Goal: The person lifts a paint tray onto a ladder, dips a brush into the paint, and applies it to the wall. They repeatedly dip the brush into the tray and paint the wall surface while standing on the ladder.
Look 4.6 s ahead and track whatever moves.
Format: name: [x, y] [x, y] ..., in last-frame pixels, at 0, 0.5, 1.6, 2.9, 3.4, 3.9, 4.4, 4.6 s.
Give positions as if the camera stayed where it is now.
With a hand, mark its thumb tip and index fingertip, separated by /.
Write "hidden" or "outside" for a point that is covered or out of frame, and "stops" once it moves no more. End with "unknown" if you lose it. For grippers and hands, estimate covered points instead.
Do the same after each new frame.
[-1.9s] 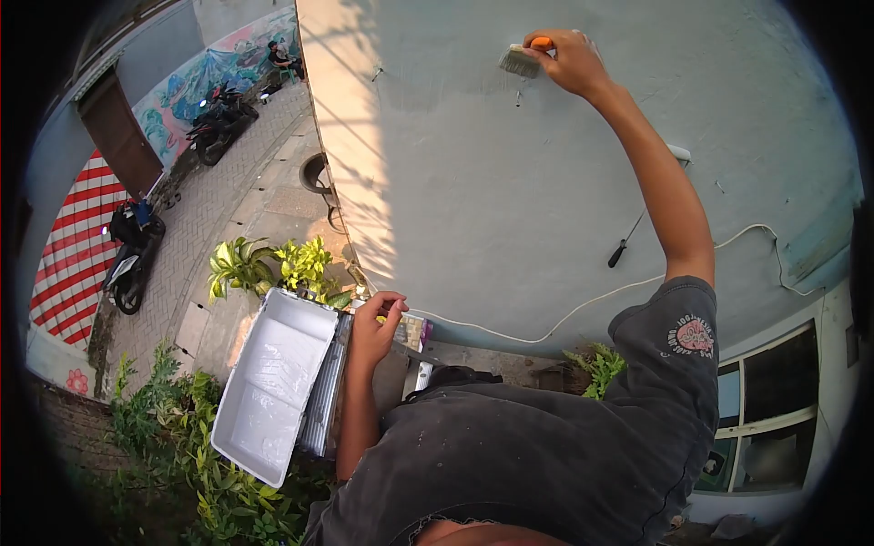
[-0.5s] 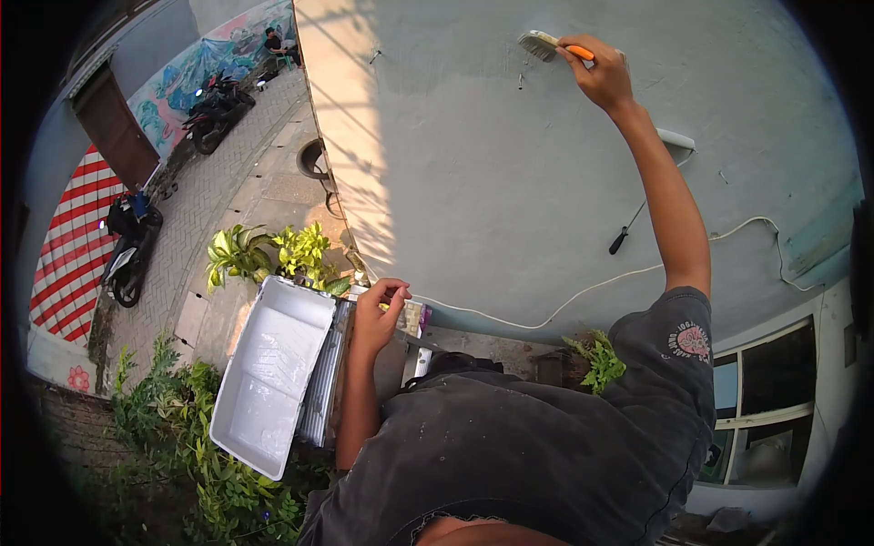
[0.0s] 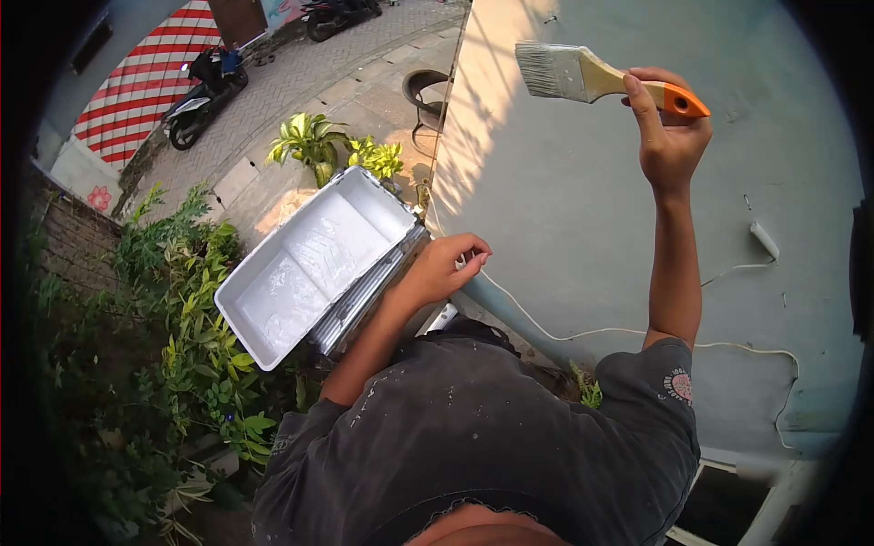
paintbrush with orange-tipped handle: [604, 79] [318, 154] [226, 296] [309, 213] [553, 124] [715, 135] [698, 127] [737, 117]
left hand: [482, 259]/[485, 252] [242, 433]/[246, 413] [295, 370]/[222, 304] [199, 359]/[189, 314] [422, 341]/[428, 313] [464, 296]/[472, 282] [470, 293]/[478, 282] [473, 292]/[481, 281]
right hand: [628, 83]/[631, 74] [327, 126]/[330, 113] [215, 300]/[222, 283] [325, 167]/[320, 168] [590, 136]/[581, 131] [716, 150]/[721, 145] [701, 129]/[703, 125] [730, 108]/[731, 103]

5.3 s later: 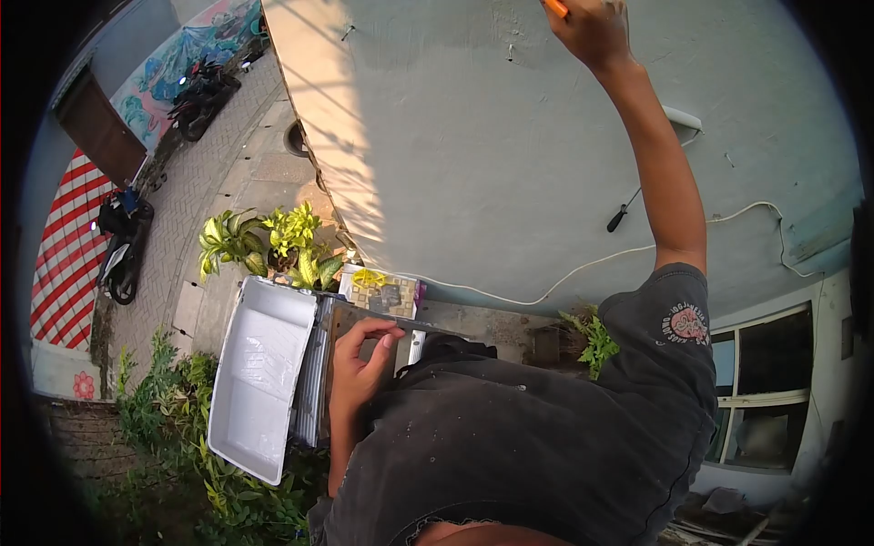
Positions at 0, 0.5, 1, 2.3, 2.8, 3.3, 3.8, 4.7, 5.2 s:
paintbrush with orange-tipped handle: [553, 5] [549, 73] [532, 64] [487, 58] [513, 0] [512, 10] [529, 18] [491, 5] outside
right hand: outside [555, 81]/[554, 79] [538, 69]/[538, 64] [491, 83]/[480, 77] outside [518, 4]/outside [539, 37]/[529, 31] outside outside

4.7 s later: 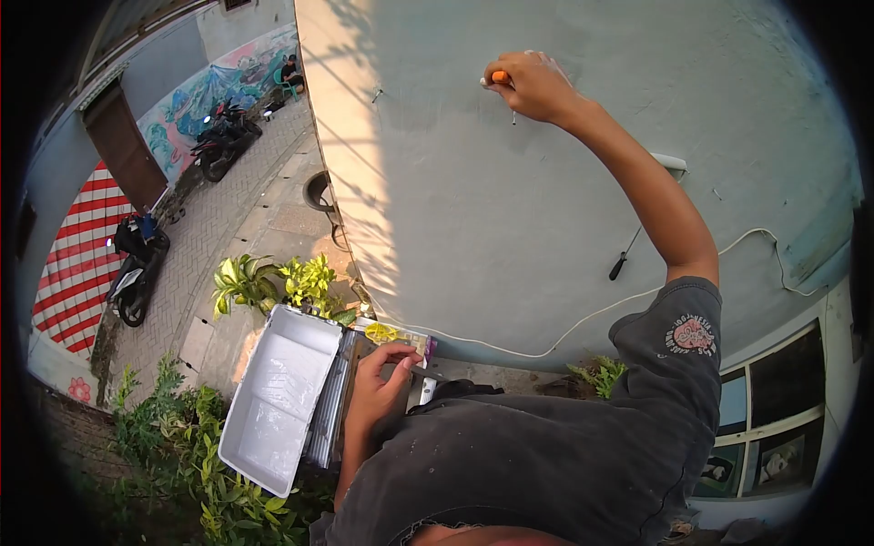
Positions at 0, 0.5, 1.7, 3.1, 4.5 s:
paintbrush with orange-tipped handle: [497, 78] [494, 15] [398, 44] [353, 163] [255, 307]
left hand: [409, 361]/[412, 351] [411, 363]/[415, 353] [406, 371]/[409, 358] [419, 388]/[422, 373] [329, 488]/[324, 477]
right hand: [502, 72]/[497, 69] [498, 8]/[496, 7] [400, 44]/[397, 47] [364, 170]/[363, 162] [260, 295]/[258, 294]

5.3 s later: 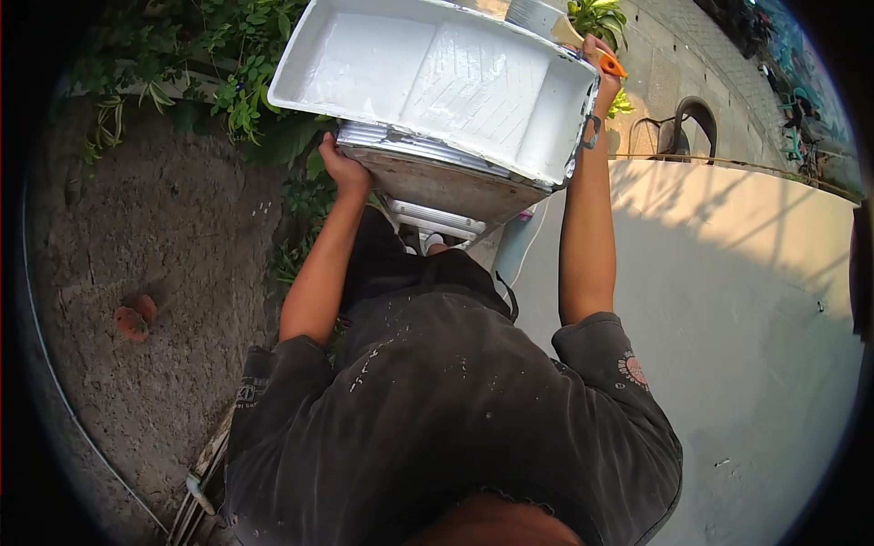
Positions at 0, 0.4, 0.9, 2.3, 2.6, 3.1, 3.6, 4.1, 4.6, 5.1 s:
paintbrush with orange-tipped handle: [564, 30] [565, 33] [568, 33] [576, 43] [576, 46] [577, 43] [581, 30] [667, 51] [699, 37] [724, 63]
left hand: [330, 136]/[339, 123] [334, 136]/[340, 127] [339, 141]/[342, 134] [368, 158]/[362, 152] [354, 165]/[362, 161] [349, 162]/[359, 161] [350, 143]/[361, 134] [355, 132]/[365, 126] [347, 110]/[363, 114] [315, 77]/[341, 94]
right hand: [588, 39]/[587, 39] [585, 36]/[585, 36] [586, 37]/[585, 35] [587, 45]/[589, 43] [590, 45]/[589, 44] [584, 43]/[585, 40] [584, 26]/[583, 24] [686, 56]/[678, 50] [728, 54]/[715, 47] [749, 84]/[736, 77]

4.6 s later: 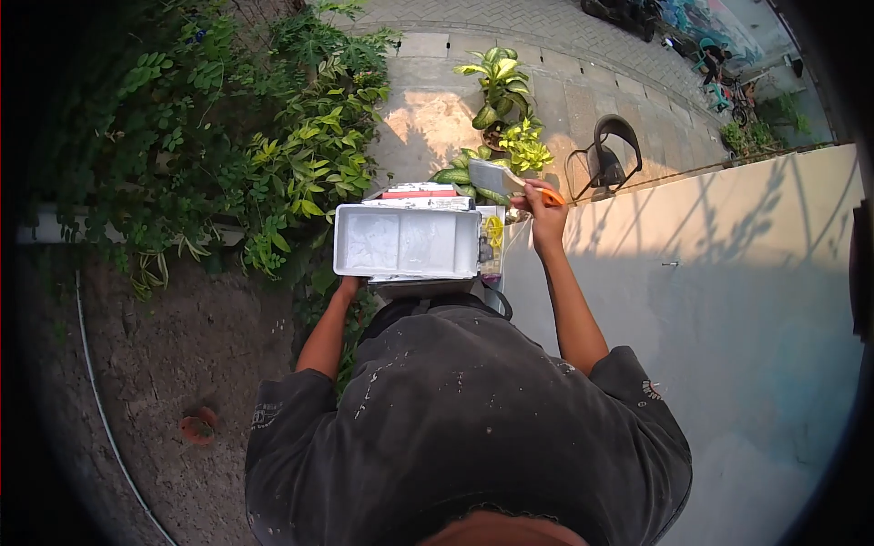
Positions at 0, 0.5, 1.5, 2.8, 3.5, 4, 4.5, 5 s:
paintbrush with orange-tipped handle: [512, 184] [526, 191] [551, 219] [517, 198] [608, 278] [783, 416] [730, 352] [814, 362]
white plastic paint tray: [407, 242] [407, 242] [407, 241] [523, 231] [564, 272] [580, 297] [566, 293] [561, 284]
left hand: [357, 256]/[363, 253] [331, 239]/[347, 244] [332, 218]/[350, 218] [462, 174]/[488, 189] [527, 201]/[542, 218] [555, 222]/[564, 239] [538, 219]/[550, 237] [525, 210]/[540, 228]
right hand: [527, 186]/[524, 181] [541, 195]/[538, 190] [564, 224]/[561, 220] [512, 191]/[522, 193] [615, 281]/[615, 279] [774, 421]/[777, 420] [731, 358]/[733, 359] [792, 367]/[796, 363]

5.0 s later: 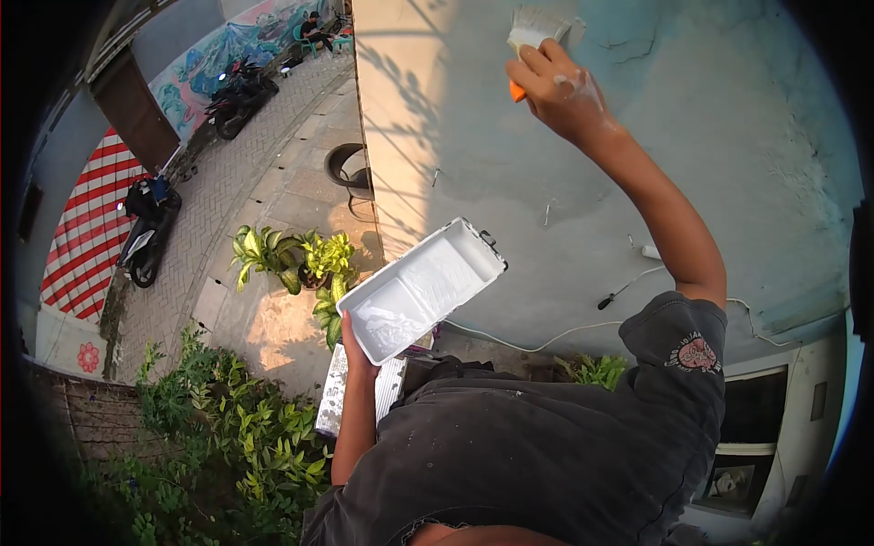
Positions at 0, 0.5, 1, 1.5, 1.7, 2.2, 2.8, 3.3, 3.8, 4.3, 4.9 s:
paintbrush with orange-tipped handle: [527, 45] [555, 5] [466, 164] [487, 37] [464, 114] [546, 38] [508, 170] [574, 62] [497, 154] [485, 150] [488, 67]
white plastic paint tray: [421, 291] [408, 300] [402, 311] [401, 313] [400, 315] [407, 317] [410, 320] [408, 320] [404, 322] [398, 325] [393, 326]
left hand: [344, 310]/[367, 298] [333, 323]/[355, 309] [327, 335]/[349, 320] [328, 338]/[350, 322] [329, 340]/[350, 324] [334, 340]/[356, 324] [335, 337]/[359, 323] [335, 339]/[356, 325] [331, 345]/[351, 332] [327, 349]/[348, 336] [321, 355]/[342, 340]
right hand: [529, 75]/[522, 72] [532, 1]/outside [471, 176]/[466, 174] [488, 65]/[481, 63] [463, 137]/[459, 138] [545, 46]/[549, 44] [519, 176]/[518, 176] [574, 91]/[572, 89] [500, 166]/[496, 164] [484, 175]/[479, 174] [486, 92]/[479, 90]

